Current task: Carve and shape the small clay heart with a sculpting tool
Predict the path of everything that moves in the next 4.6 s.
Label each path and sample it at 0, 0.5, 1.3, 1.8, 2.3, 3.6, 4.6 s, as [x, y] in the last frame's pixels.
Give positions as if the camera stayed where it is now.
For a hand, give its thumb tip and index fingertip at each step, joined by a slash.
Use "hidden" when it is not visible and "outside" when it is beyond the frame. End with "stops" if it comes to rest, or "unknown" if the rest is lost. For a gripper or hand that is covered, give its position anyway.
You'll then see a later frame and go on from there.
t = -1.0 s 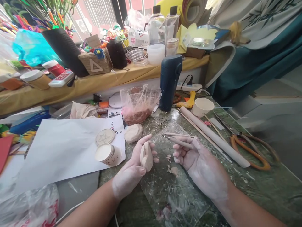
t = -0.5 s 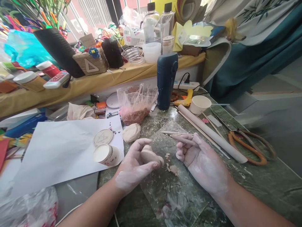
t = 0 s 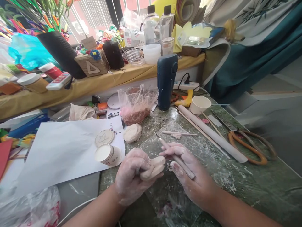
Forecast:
small clay heart: [154, 168] [158, 178] [164, 160] [162, 162] [154, 160] [158, 168] [158, 169]
gray sculpting knife with metal tip: [178, 160] [181, 176] [185, 154] [187, 153] [187, 143] [183, 145] [184, 145]
left hand: [159, 172]/[149, 170] [166, 193]/[154, 166] [157, 171]/[164, 143] [164, 160]/[158, 160] [156, 150]/[155, 156] [159, 153]/[163, 166] [161, 154]/[163, 166]
right hand: [172, 164]/[164, 157] [174, 178]/[164, 171] [172, 157]/[173, 145] [178, 152]/[176, 145] [183, 138]/[178, 141] [176, 143]/[173, 147] [175, 143]/[173, 147]

